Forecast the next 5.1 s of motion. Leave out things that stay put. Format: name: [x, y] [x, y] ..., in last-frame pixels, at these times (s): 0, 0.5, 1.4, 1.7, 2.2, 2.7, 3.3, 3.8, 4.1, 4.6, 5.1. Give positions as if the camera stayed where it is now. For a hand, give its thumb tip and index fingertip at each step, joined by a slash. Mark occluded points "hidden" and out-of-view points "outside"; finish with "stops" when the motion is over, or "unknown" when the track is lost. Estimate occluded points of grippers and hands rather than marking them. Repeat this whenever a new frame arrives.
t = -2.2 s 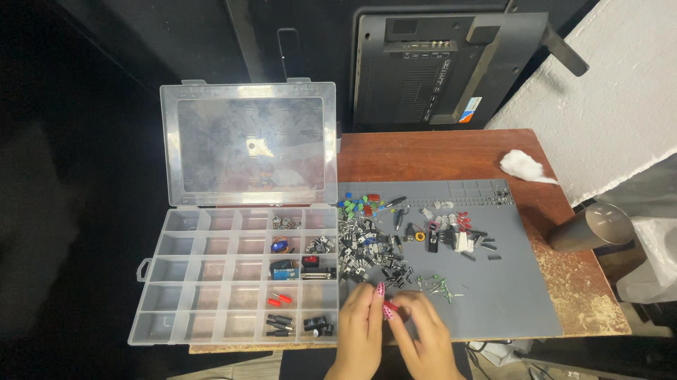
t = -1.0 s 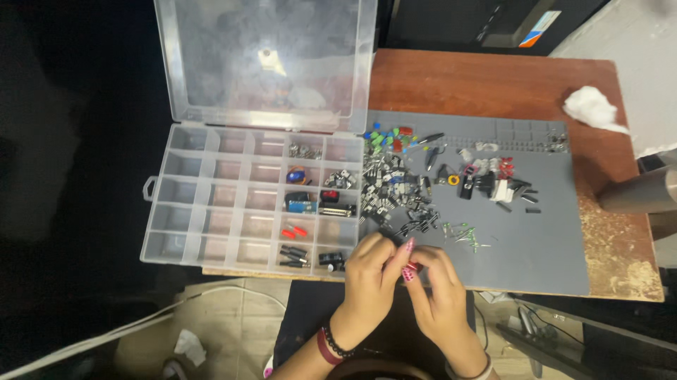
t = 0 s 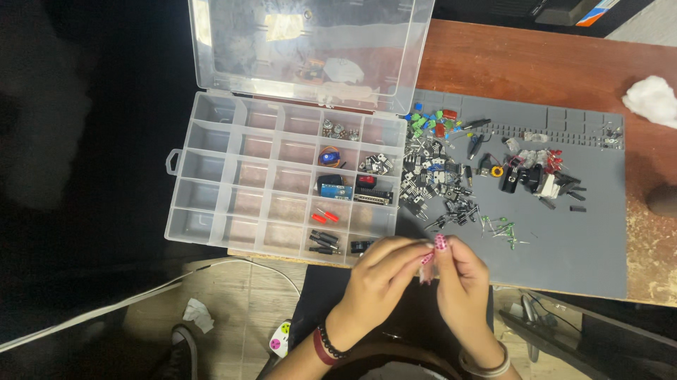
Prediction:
red plug connector: [432, 250] [355, 244] [340, 252] stops
black rectangular component: [510, 178] [510, 178] [510, 178] [510, 178] [524, 185] [539, 192] [458, 221] [463, 225] [462, 228] [448, 231] [455, 228]
left hand: [418, 259]/[427, 247] [402, 300]/[406, 297] [431, 282]/[436, 281] [449, 284]/[457, 284] [461, 285]/[468, 284] [463, 295]/[471, 293] [466, 233]/[465, 210] [458, 229]/[467, 255] [469, 241]/[465, 207] [470, 240]/[473, 221] [463, 243]/[456, 225]
right hand: [439, 244]/[427, 269] [365, 252]/[359, 242] [457, 215]/[451, 204] [509, 191]/[536, 160] [517, 194]/[522, 168] [570, 192]/[550, 185] [485, 218]/[467, 206] [492, 221]/[468, 216] [493, 221]/[475, 227] [459, 232]/[439, 226] [465, 239]/[468, 221]

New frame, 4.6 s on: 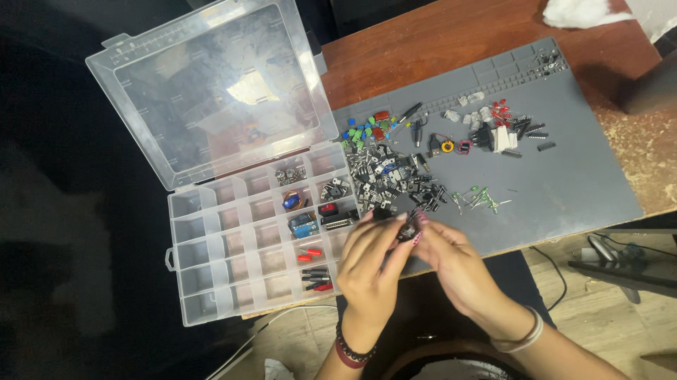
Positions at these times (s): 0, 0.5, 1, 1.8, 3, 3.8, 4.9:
black rectangular component: [408, 229] [409, 226] [408, 229] [408, 229] [404, 233] [410, 247] [420, 248]
left hand: [409, 238]/[402, 221] [413, 241]/[398, 227] [412, 241]/[401, 233] [412, 242]/[406, 234] [398, 247]/[396, 230] [420, 262]/[420, 247] [404, 250]/[410, 235]
right hand: [419, 226]/[401, 228] [411, 236]/[407, 219] [412, 239]/[408, 225] [409, 238]/[410, 228] [420, 259]/[421, 221] [410, 265]/[418, 240] [411, 275]/[414, 229]

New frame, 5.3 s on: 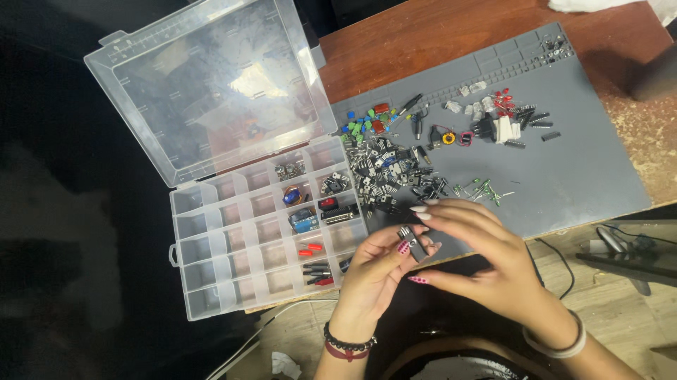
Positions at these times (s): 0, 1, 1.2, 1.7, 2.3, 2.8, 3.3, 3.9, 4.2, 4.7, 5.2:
black rectangular component: [413, 244] [422, 251] [422, 250] [422, 243] [419, 244] [419, 262] [407, 247] [416, 245] [419, 250] [404, 249] [364, 256]
left hand: [408, 249]/[414, 230] [406, 239]/[421, 240] [409, 238]/[427, 230] [423, 253]/[427, 241] [416, 251]/[417, 239] [406, 251]/[416, 244] [415, 256]/[407, 246] [410, 256]/[406, 240] [404, 247]/[411, 249] [391, 246]/[395, 239] [350, 244]/[350, 262]
right hand: [417, 282]/[423, 221] [421, 275]/[411, 226] [421, 277]/[419, 225] [417, 263]/[427, 230] [417, 254]/[424, 242] [423, 292]/[399, 239] [414, 269]/[401, 236] [409, 272]/[403, 232] [418, 268]/[423, 242] [406, 240]/[427, 257] [376, 267]/[363, 249]

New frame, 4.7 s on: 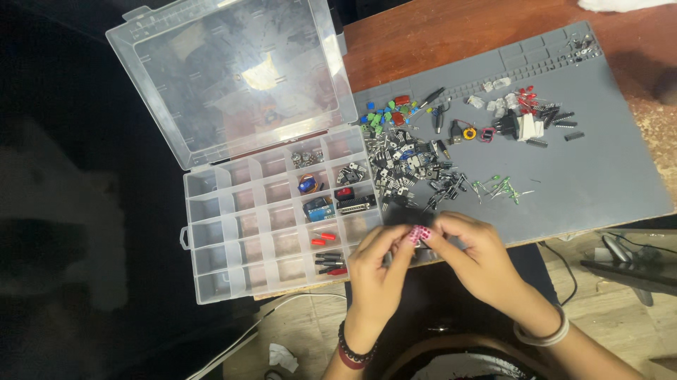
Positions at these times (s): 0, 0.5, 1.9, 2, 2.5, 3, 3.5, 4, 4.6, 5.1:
black rectangular component: [421, 243] [381, 247] [350, 199] stops
black flanged power socket: [507, 125] [507, 125] [507, 125] [507, 125] [510, 124] [524, 109] [461, 177] [441, 194] [435, 214] [436, 208]
left hand: [411, 238]/[415, 231] [367, 235]/[367, 252] [399, 242]/[407, 245] [433, 240]/[441, 240] [482, 197]/[490, 199] [441, 190]/[462, 189] [453, 189]/[451, 171] [424, 194]/[440, 216] [407, 194]/[427, 228] [436, 218]/[432, 193]
right hand: [425, 232]/[446, 250] [395, 258]/[383, 239] [534, 114]/[541, 116] [507, 135]/[518, 112] [502, 143]/[507, 121] [531, 101]/[528, 100] [469, 165]/[471, 171] [456, 183]/[450, 190] [438, 225]/[435, 203] [437, 214]/[444, 200]

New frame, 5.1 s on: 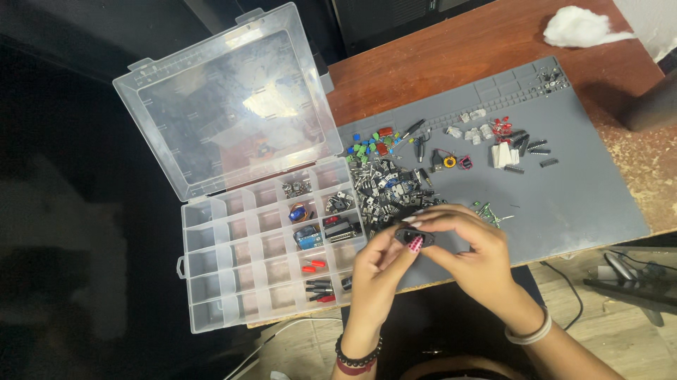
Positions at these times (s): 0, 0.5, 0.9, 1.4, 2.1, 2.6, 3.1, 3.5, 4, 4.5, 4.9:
black flanged power socket: [415, 237] [420, 245] [409, 248] [410, 247] [411, 247] [457, 271] [437, 244] [442, 227] [421, 233] [422, 244] [430, 238]
left hand: [416, 247]/[413, 222] [420, 246]/[425, 237] [408, 243]/[413, 238] [410, 255]/[414, 233] [417, 257]/[416, 233] [436, 274]/[438, 262] [435, 254]/[443, 236] [422, 241]/[424, 228] [403, 238]/[408, 225] [402, 240]/[408, 235] [412, 246]/[414, 229]
right hand: [414, 243]/[420, 230] [417, 246]/[418, 228] [413, 271]/[404, 229] [407, 256]/[415, 240] [412, 259]/[413, 238] [446, 284]/[421, 259] [444, 260]/[445, 242] [462, 221]/[462, 235] [440, 237]/[431, 240] [427, 254]/[421, 237] [434, 242]/[426, 230]

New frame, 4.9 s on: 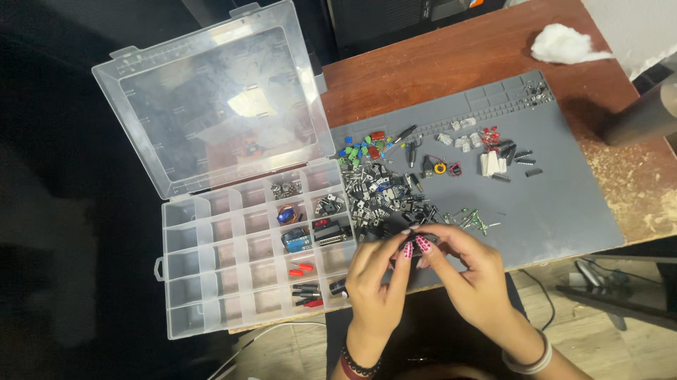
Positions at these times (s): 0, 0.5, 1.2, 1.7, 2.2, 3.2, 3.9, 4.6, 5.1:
black flanged power socket: [421, 243] [423, 237] [393, 248] [398, 257] [330, 230] [336, 225] [328, 222] [335, 223] [337, 222]
left hand: [404, 251]/[406, 234] [410, 263]/[411, 231] [403, 260]/[397, 236] [397, 266]/[397, 246] [340, 239]/[331, 225] [339, 239]/[332, 221] [339, 232]/[329, 209] [338, 226]/[344, 212] [342, 233]/[348, 220]
right hand: [425, 248]/[417, 235] [431, 243]/[428, 237] [406, 274]/[398, 247] [406, 271]/[401, 254] [435, 242]/[427, 237] [436, 230]/[433, 208] [418, 185]/[423, 168] [414, 184]/[416, 169] [415, 187]/[417, 173]

